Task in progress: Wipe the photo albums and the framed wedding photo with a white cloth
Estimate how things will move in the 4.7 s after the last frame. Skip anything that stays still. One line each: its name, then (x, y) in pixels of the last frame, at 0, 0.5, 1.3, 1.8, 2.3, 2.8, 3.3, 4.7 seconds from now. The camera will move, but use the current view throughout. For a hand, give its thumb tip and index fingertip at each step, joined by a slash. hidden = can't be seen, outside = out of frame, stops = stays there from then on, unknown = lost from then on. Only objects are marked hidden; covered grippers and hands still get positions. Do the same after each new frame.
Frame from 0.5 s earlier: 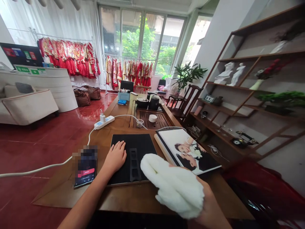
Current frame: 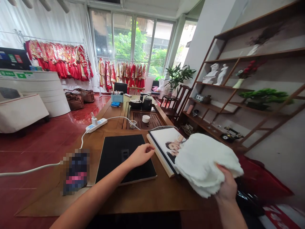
white cloth: (205, 163) (191, 143) (191, 140) (183, 135) (144, 146) (142, 149) (142, 151) (129, 137)
white wedding photo of a couple: (169, 144) (178, 148) (179, 149) (168, 141) (126, 153) (121, 154) (121, 154) (113, 154)
left hand: (154, 152)/(156, 151) (166, 148)/(166, 148) (168, 147)/(168, 146) (152, 138)/(151, 136) (111, 151)/(111, 147) (109, 154)/(110, 150) (110, 149)/(108, 150) (125, 149)/(126, 146)
right hand: (214, 164)/(212, 159) (196, 136)/(193, 136) (198, 130)/(193, 131) (190, 129)/(183, 128) (151, 139)/(148, 139) (150, 142)/(145, 142) (150, 142)/(146, 142) (133, 144)/(130, 139)

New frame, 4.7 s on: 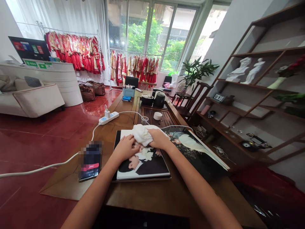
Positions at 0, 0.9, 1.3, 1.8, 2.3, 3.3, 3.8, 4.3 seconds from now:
white cloth: (143, 134) (156, 175) (149, 144) (147, 134) (154, 169) (143, 140) (149, 169) (150, 137)
left hand: (140, 147)/(140, 142) (137, 146)/(139, 138) (137, 146)/(138, 138) (137, 145)/(138, 137) (133, 145)/(138, 138) (129, 142)/(131, 135) stops
right hand: (147, 141)/(144, 136) (168, 190)/(154, 173) (157, 151)/(152, 143) (153, 142)/(148, 134) (164, 181)/(153, 168) (152, 149)/(144, 141) (160, 183)/(148, 173) (158, 144)/(152, 137)

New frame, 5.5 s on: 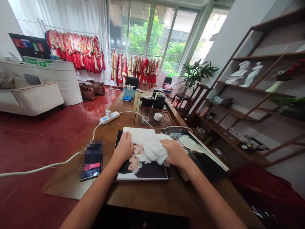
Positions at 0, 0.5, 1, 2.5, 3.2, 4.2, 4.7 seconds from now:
white cloth: (156, 149) (149, 136) (153, 169) (150, 147) (146, 144) (147, 149) (147, 147)
right hand: (162, 154)/(157, 148) (154, 143)/(150, 137) (160, 182)/(151, 171) (156, 154)/(151, 146) (152, 152)/(149, 149) (154, 155)/(155, 154) (152, 153)/(150, 150)

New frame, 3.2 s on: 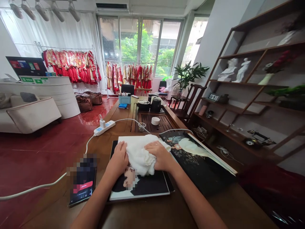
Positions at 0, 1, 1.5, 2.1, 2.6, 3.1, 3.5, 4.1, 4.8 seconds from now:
white cloth: (142, 155) (143, 160) (143, 158) (147, 175) (142, 153) (143, 156) (144, 159) (154, 166) (145, 146)
right hand: (149, 162)/(146, 159) (151, 166)/(152, 165) (149, 164)/(147, 161) (153, 173)/(155, 171) (151, 160)/(145, 153) unknown

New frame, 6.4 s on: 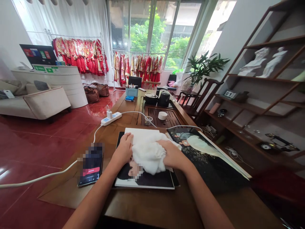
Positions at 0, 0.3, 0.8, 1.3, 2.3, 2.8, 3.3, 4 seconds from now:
white cloth: (149, 151) (150, 141) (156, 137) (151, 158) (154, 155) (154, 144) (161, 167) (150, 150)
right hand: (159, 157)/(156, 153) (158, 151)/(152, 142) (160, 147)/(157, 138) (160, 163)/(160, 161) (163, 159)/(161, 158) (162, 153)/(157, 146) (164, 165)/(164, 167) (159, 157)/(156, 153)

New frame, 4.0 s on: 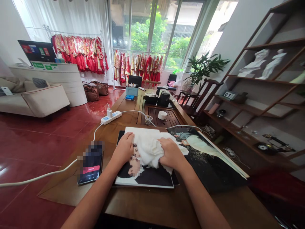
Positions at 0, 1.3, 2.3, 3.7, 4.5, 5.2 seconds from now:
white cloth: (151, 149) (155, 167) (154, 167) (151, 145) (150, 139) (151, 150)
right hand: (159, 156)/(156, 152) (158, 164)/(158, 163) (158, 168)/(154, 164) (157, 153)/(153, 146) (159, 150)/(154, 139) (158, 155)/(156, 149)

